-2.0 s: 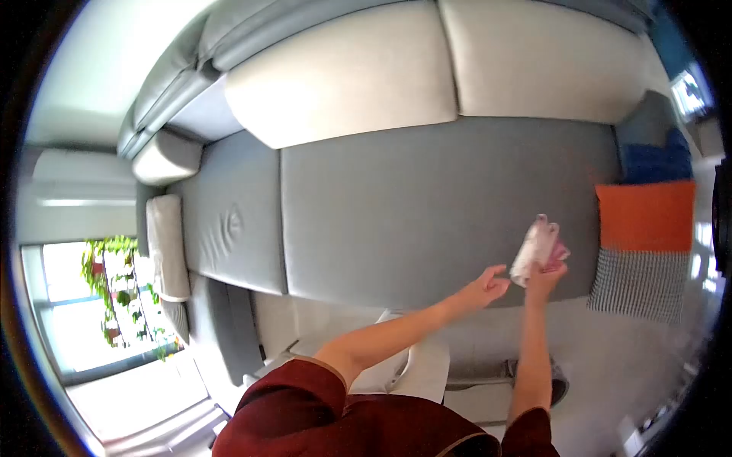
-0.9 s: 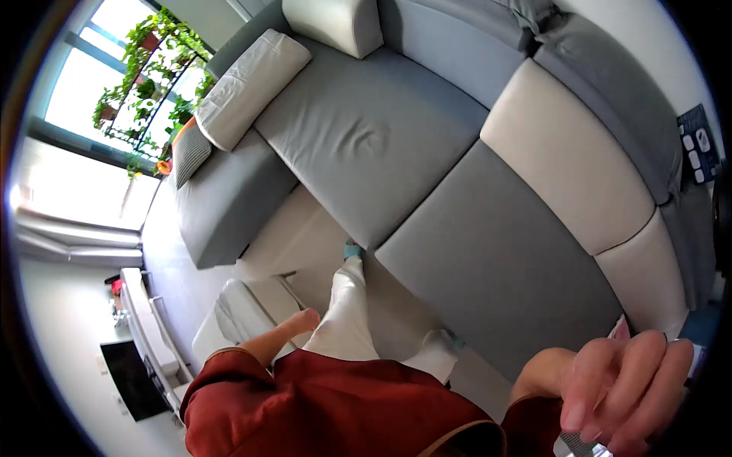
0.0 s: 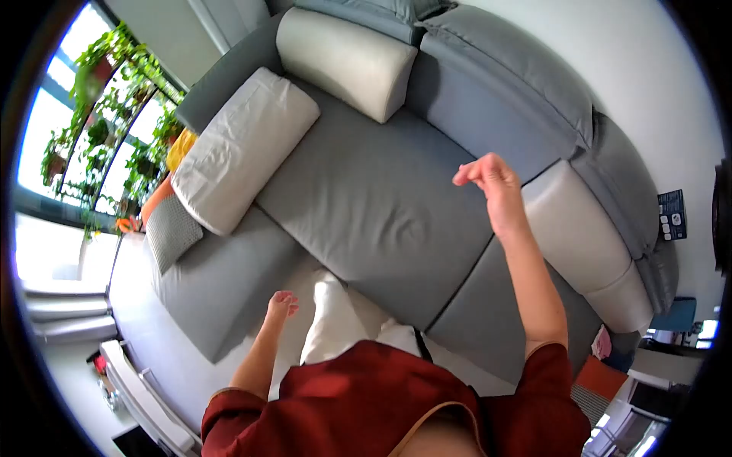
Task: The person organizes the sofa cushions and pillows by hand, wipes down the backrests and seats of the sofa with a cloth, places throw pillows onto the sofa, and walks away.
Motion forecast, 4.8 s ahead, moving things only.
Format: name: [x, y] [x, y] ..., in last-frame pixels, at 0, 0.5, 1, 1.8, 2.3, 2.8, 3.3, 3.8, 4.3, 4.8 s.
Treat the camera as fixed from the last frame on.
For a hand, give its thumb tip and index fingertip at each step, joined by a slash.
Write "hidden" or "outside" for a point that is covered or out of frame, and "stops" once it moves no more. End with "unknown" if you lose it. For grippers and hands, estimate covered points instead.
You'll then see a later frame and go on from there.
smooth cream wedge cushion: [345, 63] [345, 63] [343, 65] [365, 76] [465, 131] [464, 131] [457, 129] [454, 130] [429, 114] [452, 108]
left hand: [290, 292]/[291, 290] [296, 99]/[297, 99] [305, 125]/[307, 128] [363, 81]/[359, 91] [432, 134]/[410, 131] [425, 118]/[424, 130] [390, 125]/[377, 141] [406, 109]/[387, 121] [403, 125]/[385, 123] [212, 133]/[203, 126]
right hand: [487, 154]/[474, 174] [396, 75]/[414, 69] [388, 61]/[413, 54] [427, 79]/[432, 80] [556, 179]/[561, 181] [521, 180]/[528, 205] [483, 207]/[463, 209] [497, 187]/[474, 180] [435, 155]/[453, 150] [441, 117]/[466, 90]

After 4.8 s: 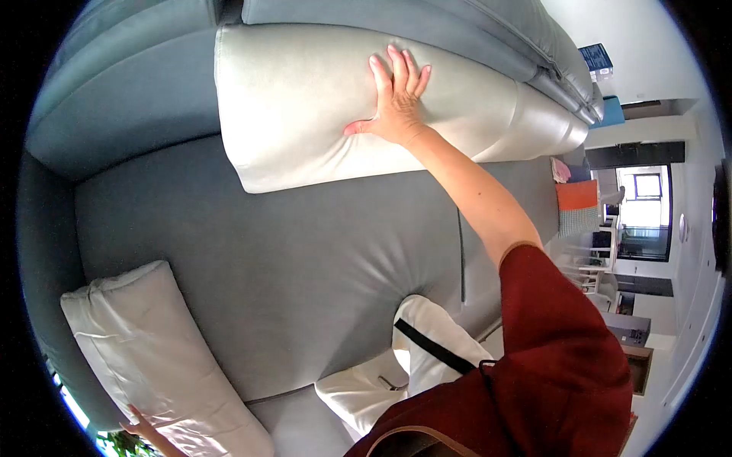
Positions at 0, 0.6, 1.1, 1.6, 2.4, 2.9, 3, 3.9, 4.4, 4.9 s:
smooth cream wedge cushion: [360, 105] [325, 118] [273, 126] [287, 125] [381, 122] [382, 118] [375, 122] [368, 119] stops
wrinkled white fabric-covered cushion: [160, 366] [164, 371] [183, 353] [178, 375] [178, 375] [178, 375] [178, 375] [183, 357] [181, 359] [145, 297]
left hand: [126, 407]/[114, 412] [97, 373]/[98, 372] [105, 367]/[108, 367] [198, 242]/[149, 218] [299, 147]/[274, 73] [306, 91]/[233, 52] [291, 90]/[227, 51] outside outside [125, 450]/[116, 432]
right hand: [346, 131]/[372, 56] [347, 128]/[371, 66] [290, 70]/[279, 39] [301, 67]/[294, 34] [321, 89]/[321, 58] [492, 91]/[509, 93] [489, 86]/[505, 87] [184, 283]/[185, 265] [158, 279]/[166, 283] [260, 225]/[231, 209]

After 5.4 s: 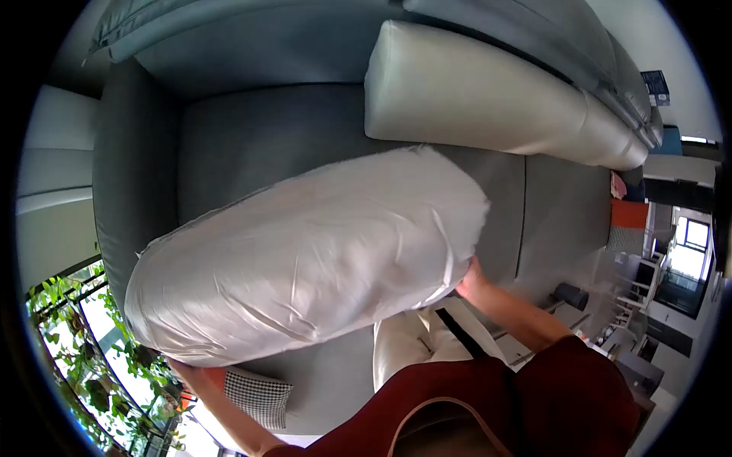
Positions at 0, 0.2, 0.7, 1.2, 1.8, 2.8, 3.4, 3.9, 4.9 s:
smooth cream wedge cushion: [469, 94] [469, 94] [469, 94] [469, 94] [478, 101] [433, 194] [443, 194] [491, 141] [469, 95]
wrinkled white fabric-covered cushion: [309, 260] [271, 287] [309, 161] [284, 254] stops
left hand: [165, 345]/[170, 330] [100, 326]/[105, 314] [337, 27]/[345, 3] [279, 245]/[265, 220] [488, 71]/[477, 49] [420, 278]/[420, 257] [357, 221]/[358, 214] [394, 124]/[366, 103] [434, 63]/[376, 31]
right hand: [459, 240]/[443, 238] [421, 282]/[407, 287] [323, 319]/[326, 318] [457, 283]/[459, 284] [463, 297]/[461, 299] [514, 257]/[498, 253] [545, 238]/[534, 231] [588, 168]/[591, 160] [556, 96]/[581, 104]

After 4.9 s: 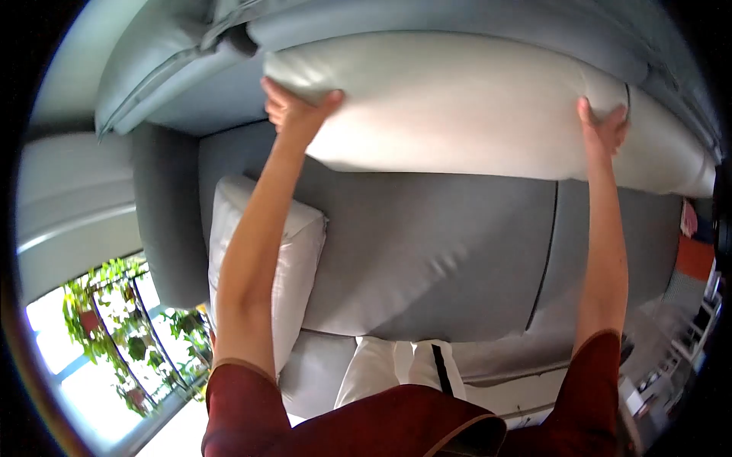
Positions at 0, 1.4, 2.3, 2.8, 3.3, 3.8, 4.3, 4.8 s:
smooth cream wedge cushion: [446, 109] [422, 103] [393, 95] [412, 92] [344, 148] stops
wrinkled white fabric-covered cushion: [272, 268] [272, 268] [272, 268] [272, 268] [272, 268] [263, 268] [201, 201] [202, 169]
left hand: [341, 92]/[263, 82] [332, 265]/[324, 245] [311, 81]/[269, 56] [248, 192]/[231, 164] [277, 355]/[288, 357] [238, 355]/[247, 346] [166, 281]/[168, 274] [173, 211]/[158, 219]
right hand: [576, 97]/[626, 107] [432, 54]/[476, 43] [454, 40]/[484, 39] [443, 43]/[477, 39] [267, 201]/[270, 187] [246, 197]/[272, 203] [294, 156]/[299, 142] [236, 190]/[257, 153]

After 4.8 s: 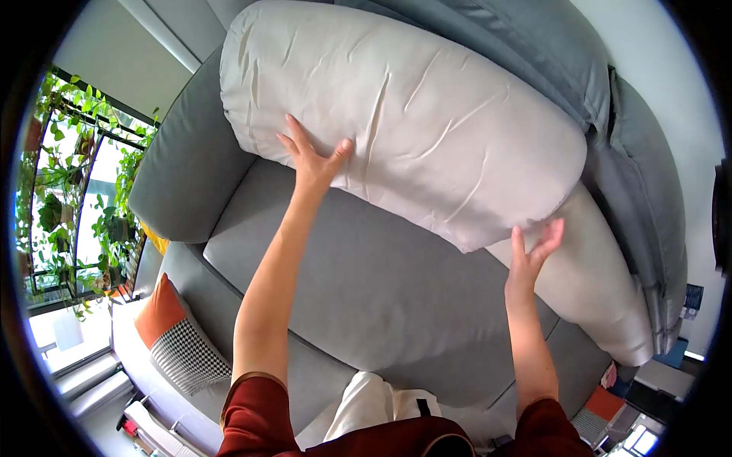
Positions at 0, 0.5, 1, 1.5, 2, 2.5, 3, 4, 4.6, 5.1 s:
smooth cream wedge cushion: [578, 268] [578, 268] [578, 268] [577, 245] [568, 246] stops
wrinkled white fabric-covered cushion: [400, 126] [412, 99] [435, 109] [464, 117] [441, 136] stops
left hand: [347, 133]/[284, 111] [385, 107]/[354, 68] [434, 94]/[361, 80] [533, 163]/[474, 155] [458, 205]/[450, 195] [381, 382]/[371, 374] [573, 399]/[569, 374] [603, 245]/[578, 265] [540, 422]/[538, 416] unknown
right hand: [526, 224]/[542, 209] [510, 149]/[537, 127] [506, 153]/[536, 130] [558, 236]/[601, 217] [561, 309]/[581, 294] outside outside outside outside outside

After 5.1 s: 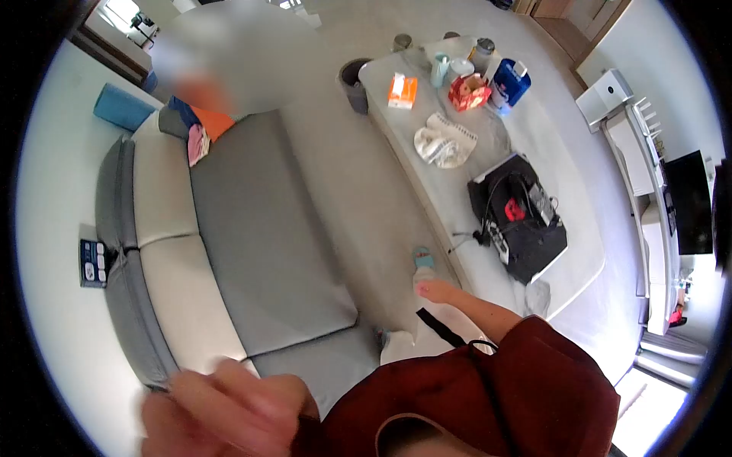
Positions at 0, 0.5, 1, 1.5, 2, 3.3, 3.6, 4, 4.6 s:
white cloth with dark stitched stripe: [445, 142] [445, 142] [445, 142] [445, 142] [445, 142] [191, 94] [155, 107] [121, 128] [114, 144]
right hand: [418, 287]/[417, 286] [425, 133]/[420, 132] unknown

